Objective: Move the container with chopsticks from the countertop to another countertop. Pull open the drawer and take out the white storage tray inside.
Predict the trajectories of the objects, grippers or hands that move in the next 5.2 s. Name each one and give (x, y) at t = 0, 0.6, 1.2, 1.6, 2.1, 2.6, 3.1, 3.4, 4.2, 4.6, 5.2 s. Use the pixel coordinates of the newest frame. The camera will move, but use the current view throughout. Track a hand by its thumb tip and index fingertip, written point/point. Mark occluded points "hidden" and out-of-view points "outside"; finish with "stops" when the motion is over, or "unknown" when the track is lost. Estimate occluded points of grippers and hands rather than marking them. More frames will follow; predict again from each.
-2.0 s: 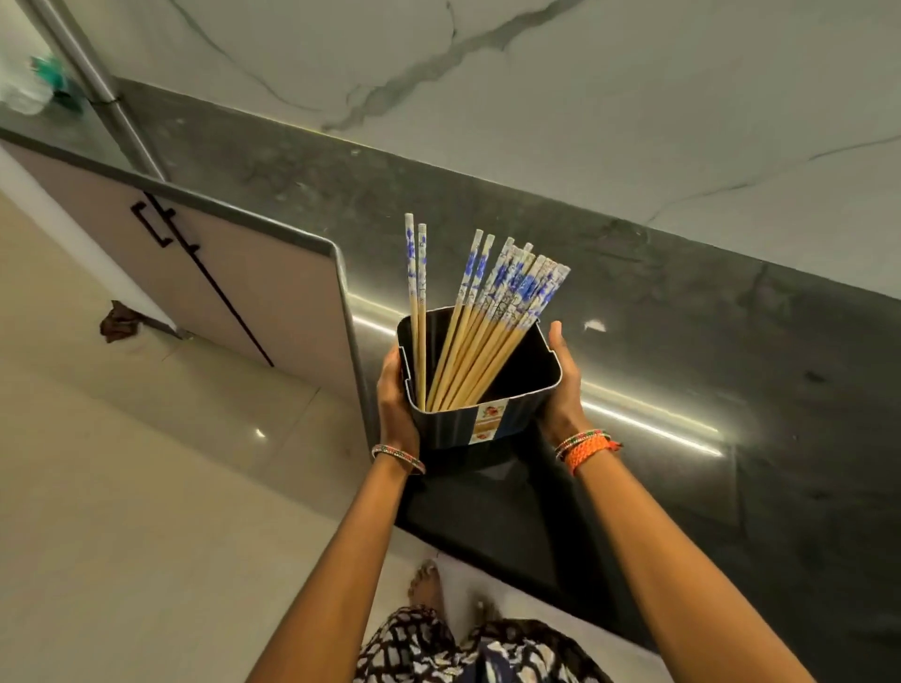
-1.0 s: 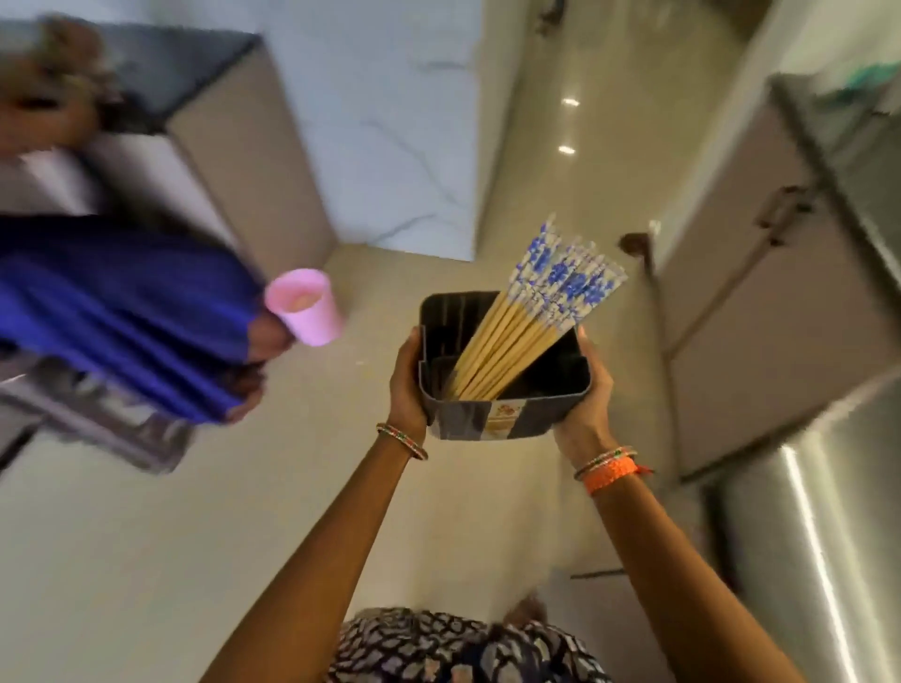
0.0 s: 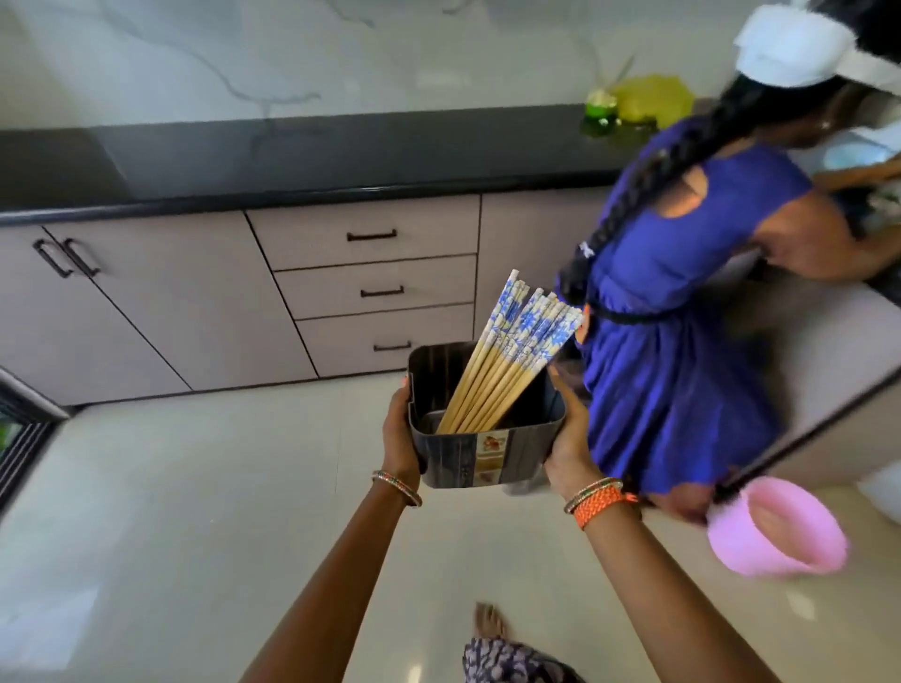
dark ribbed plastic container: (483, 423) (387, 221) (365, 141) (373, 149) stops
bundle of blue-patterned wooden chopsticks: (510, 358) (395, 163) (372, 100) (379, 111) stops
kitchen drawer with black handle: (369, 232) (369, 232) (369, 232) (369, 232) (369, 232) (370, 230) (373, 239) (377, 254) (378, 286) (381, 323) (395, 342)
left hand: (408, 385)/(436, 387) (337, 193)/(355, 198) (326, 111)/(342, 106) (339, 123)/(350, 118) (329, 148)/(336, 144) (340, 190)/(350, 189) (333, 197)/(344, 196) (349, 213)/(354, 219) (359, 283)/(351, 308) (351, 317)/(345, 344) (319, 261)/(329, 256)
right hand: (545, 373)/(519, 366) (415, 169)/(398, 175) (390, 111)/(383, 107) (395, 122)/(387, 115) (381, 141)/(378, 137) (361, 239)/(362, 248) (360, 248)/(365, 261) (359, 266)/(365, 279) (371, 288)/(376, 292) (378, 331)/(378, 338) (389, 295)/(393, 304)

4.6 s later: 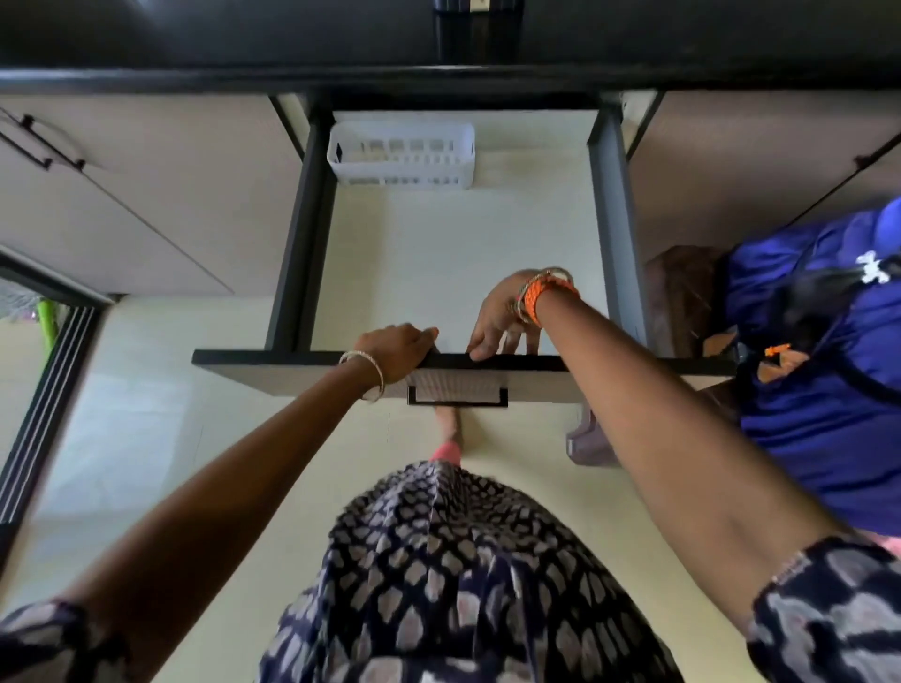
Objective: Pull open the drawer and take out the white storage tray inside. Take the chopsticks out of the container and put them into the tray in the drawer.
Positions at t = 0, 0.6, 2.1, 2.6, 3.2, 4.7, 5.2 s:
white slotted storage tray: (401, 152) (401, 152) (465, 275) (468, 283) stops
pair of blue-patterned wooden chopsticks: hidden hidden hidden hidden outside (506, 171) (452, 269)
left hand: (435, 323)/(422, 352) (385, 201)/(400, 185) (415, 297)/(402, 298) (437, 28)/(442, 30) outside (400, 218)/(399, 202) (387, 284)/(383, 256)
right hand: (478, 361)/(473, 356) (495, 280)/(496, 287) (544, 300)/(524, 299) (551, 91)/(536, 91) outside (568, 203)/(579, 190) (518, 276)/(513, 261)

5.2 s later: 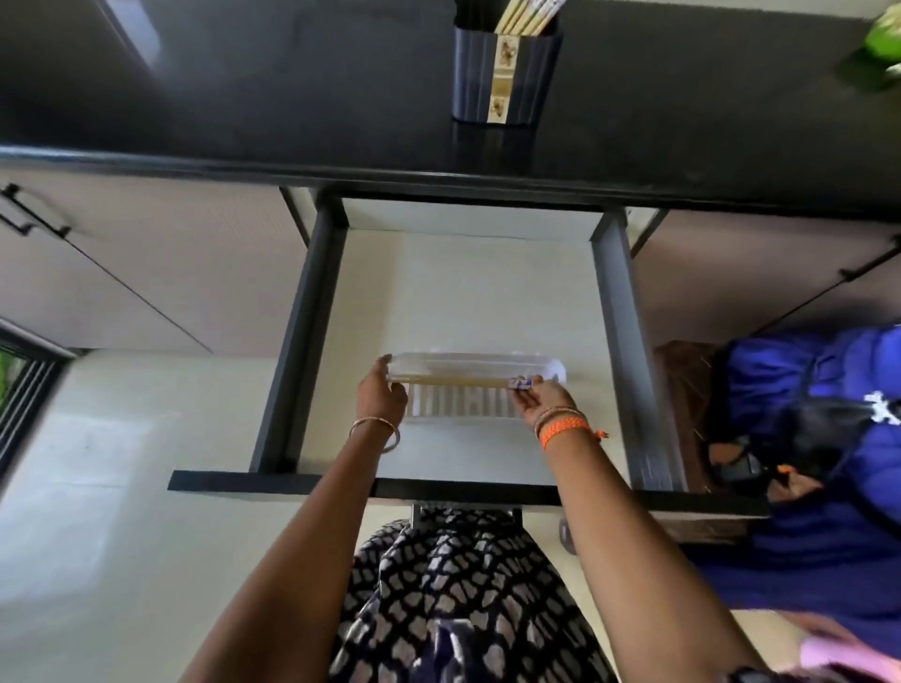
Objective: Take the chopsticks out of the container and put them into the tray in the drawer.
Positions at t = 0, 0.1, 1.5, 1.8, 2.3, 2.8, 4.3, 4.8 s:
pair of blue-patterned wooden chopsticks: hidden hidden hidden hidden outside outside (464, 383) (462, 383)
left hand: (391, 387)/(388, 355) (385, 392)/(388, 362) (467, 75)/(487, 50) outside (478, 21)/(493, 19) (475, 10)/outside (392, 391)/(374, 367) (393, 397)/(402, 389)
right hand: (529, 384)/(523, 366) (531, 375)/(527, 366) (593, 113)/(588, 72) outside outside outside (533, 379)/(538, 376) unknown

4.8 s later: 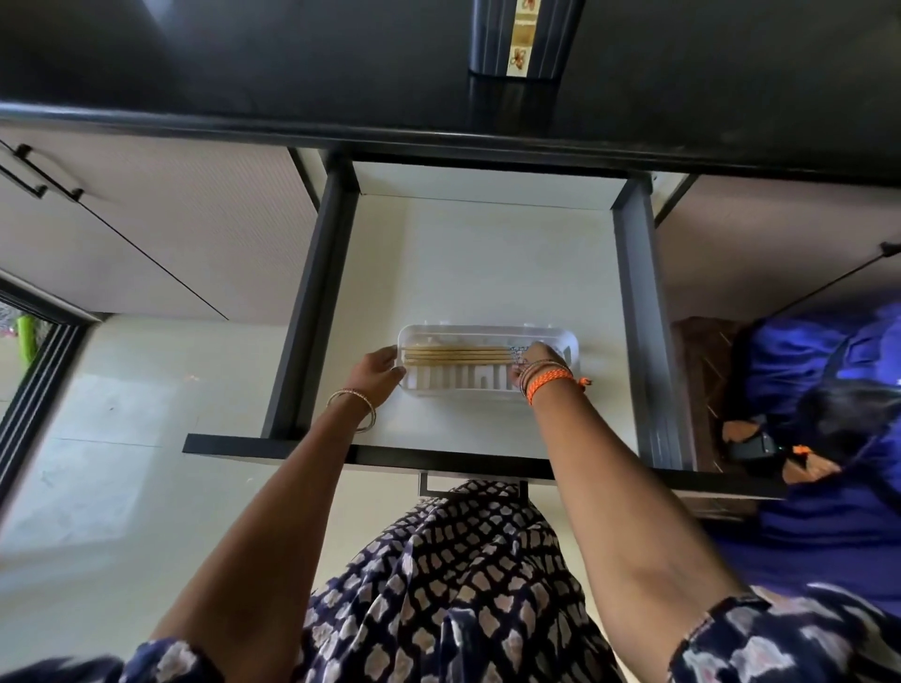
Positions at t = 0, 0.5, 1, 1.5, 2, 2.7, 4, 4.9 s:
pair of blue-patterned wooden chopsticks: hidden hidden hidden outside outside outside (474, 372) (469, 372)
left hand: (401, 372)/(410, 364) (395, 338)/(387, 318) outside outside outside outside (411, 369)/(384, 333) (404, 375)/(399, 345)

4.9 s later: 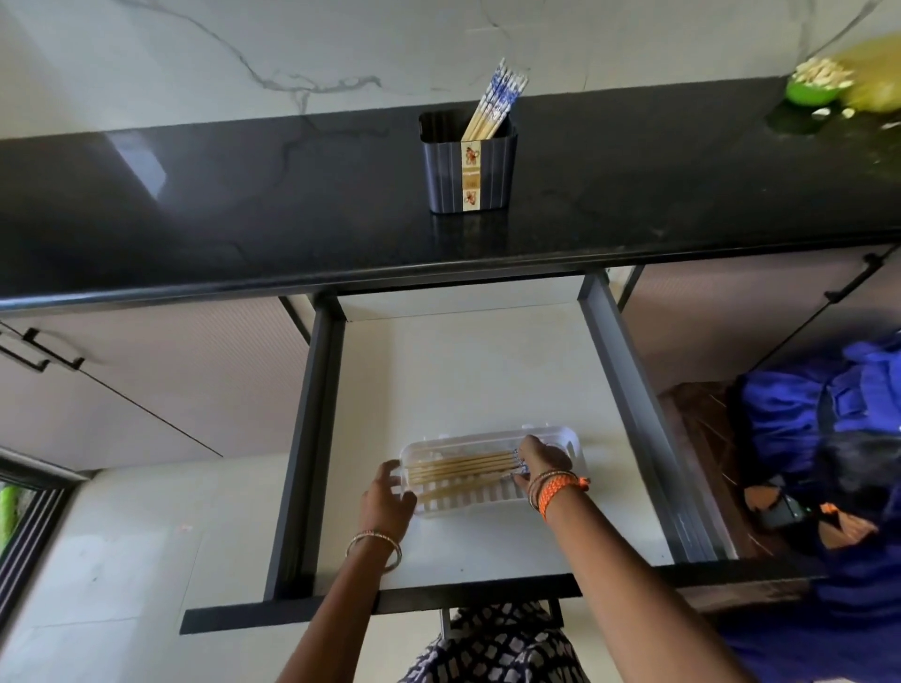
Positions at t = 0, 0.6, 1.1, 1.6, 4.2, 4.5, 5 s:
pair of blue-patterned wooden chopsticks: hidden hidden hidden (497, 118) (485, 466) (493, 455) (493, 455)
left hand: (410, 495)/(402, 463) (397, 393)/(379, 376) (426, 143)/(418, 106) (446, 135)/(447, 140) (405, 470)/(416, 476) (393, 441)/(396, 429) (445, 398)/(454, 375)
right hand: (524, 444)/(528, 445) (554, 383)/(551, 384) (555, 75)/(549, 70) (514, 87)/(518, 108) (543, 442)/(539, 442) (557, 407)/(556, 408) (539, 408)/(522, 407)

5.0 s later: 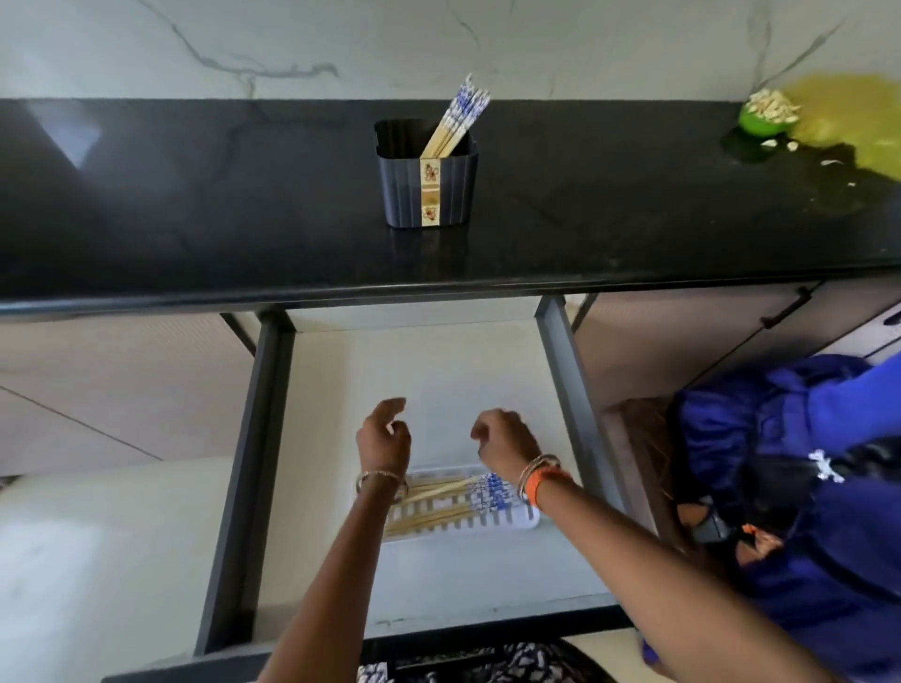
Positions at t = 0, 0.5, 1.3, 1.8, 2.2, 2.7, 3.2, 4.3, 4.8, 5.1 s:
pair of blue-patterned wooden chopsticks: hidden hidden hidden hidden (461, 125) (464, 124) (493, 85) (436, 495) (430, 501) (428, 501)
left hand: (395, 431)/(406, 406) (362, 518)/(350, 507) (358, 507)/(334, 495) (405, 253)/(392, 212) (406, 147)/(398, 116) (401, 162)/(405, 158) (406, 124)/(408, 104) (380, 472)/(376, 446) (361, 495)/(365, 516) (361, 495)/(365, 516)
right hand: (490, 441)/(474, 438) (486, 490)/(467, 466) (490, 495)/(473, 482) (488, 208)/(481, 210) (485, 99)/(486, 122) (482, 93)/(481, 103) (546, 46)/(540, 52) (467, 478)/(433, 465) (473, 501)/(445, 486) (465, 500)/(438, 484)

